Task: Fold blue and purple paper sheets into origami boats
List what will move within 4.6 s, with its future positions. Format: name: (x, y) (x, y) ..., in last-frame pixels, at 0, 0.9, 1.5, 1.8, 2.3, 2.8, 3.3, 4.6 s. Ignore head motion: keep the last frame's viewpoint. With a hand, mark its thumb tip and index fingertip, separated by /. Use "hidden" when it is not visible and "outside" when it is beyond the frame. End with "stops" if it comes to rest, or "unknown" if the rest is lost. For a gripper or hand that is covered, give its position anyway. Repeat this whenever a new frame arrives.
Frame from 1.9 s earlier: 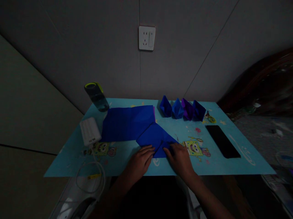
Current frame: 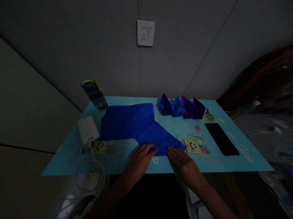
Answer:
folded blue paper sheet: (158, 139) (169, 145) (174, 156) (175, 155) (175, 155) (176, 155) (175, 154) (169, 158)
left hand: (150, 154)/(158, 150) (159, 161)/(162, 153) (160, 155)/(167, 151) (163, 153)/(166, 149) (162, 153)/(168, 148) (163, 152)/(166, 149) (163, 148)/(170, 141) (164, 152)/(169, 146)
right hand: (172, 159)/(164, 152) (166, 185)/(163, 170) (183, 142)/(186, 134) (180, 143)/(184, 134) (177, 144)/(181, 136) (178, 142)/(181, 132) (179, 142)/(180, 141) (177, 167)/(170, 152)

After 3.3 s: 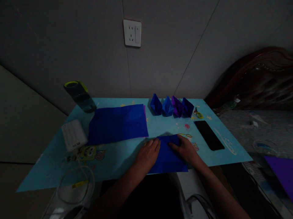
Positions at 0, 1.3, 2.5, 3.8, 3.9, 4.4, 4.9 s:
folded blue paper sheet: (167, 155) (161, 158) (163, 160) (162, 161) (162, 163) (166, 150) (160, 156)
left hand: (154, 149)/(161, 142) (156, 153)/(161, 146) (151, 157)/(159, 155) (151, 182)/(156, 161) (146, 179)/(156, 164) (147, 149)/(148, 147) (141, 150)/(146, 148)
right hand: (170, 142)/(171, 141) (168, 167)/(161, 152) (177, 161)/(172, 157) (181, 172)/(173, 164) (184, 170)/(173, 166) (188, 150)/(183, 147) (177, 149)/(171, 146)

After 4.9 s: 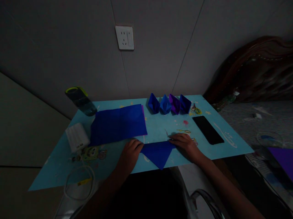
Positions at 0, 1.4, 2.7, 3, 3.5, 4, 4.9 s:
folded blue paper sheet: (159, 152) (161, 145) (165, 146) (165, 145) (165, 146) (165, 145) (160, 146)
left hand: (140, 148)/(145, 145) (149, 154)/(157, 148) (167, 154)/(165, 148) (168, 152)/(167, 149) (165, 152)/(166, 148) (164, 150)/(168, 145) (141, 159)/(152, 152)
right hand: (175, 145)/(169, 143) (175, 144)/(176, 139) (178, 150)/(178, 146) (179, 150)/(179, 145) (179, 149)/(177, 141) (179, 146)/(176, 145) (177, 142)/(177, 141)

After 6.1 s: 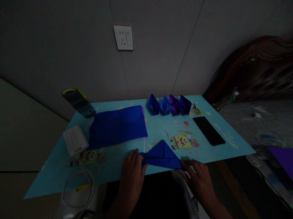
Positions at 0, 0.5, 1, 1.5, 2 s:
folded blue paper sheet: (163, 156) (163, 154) (162, 152) (161, 154) (163, 167)
left hand: (144, 163)/(143, 159) (146, 159)/(148, 158) (143, 157)/(147, 151) (140, 165)/(148, 157) (138, 182)/(147, 172)
right hand: (181, 169)/(182, 164) (181, 167)/(181, 162) (180, 164)/(179, 158) (183, 169)/(178, 160) (194, 173)/(183, 168)

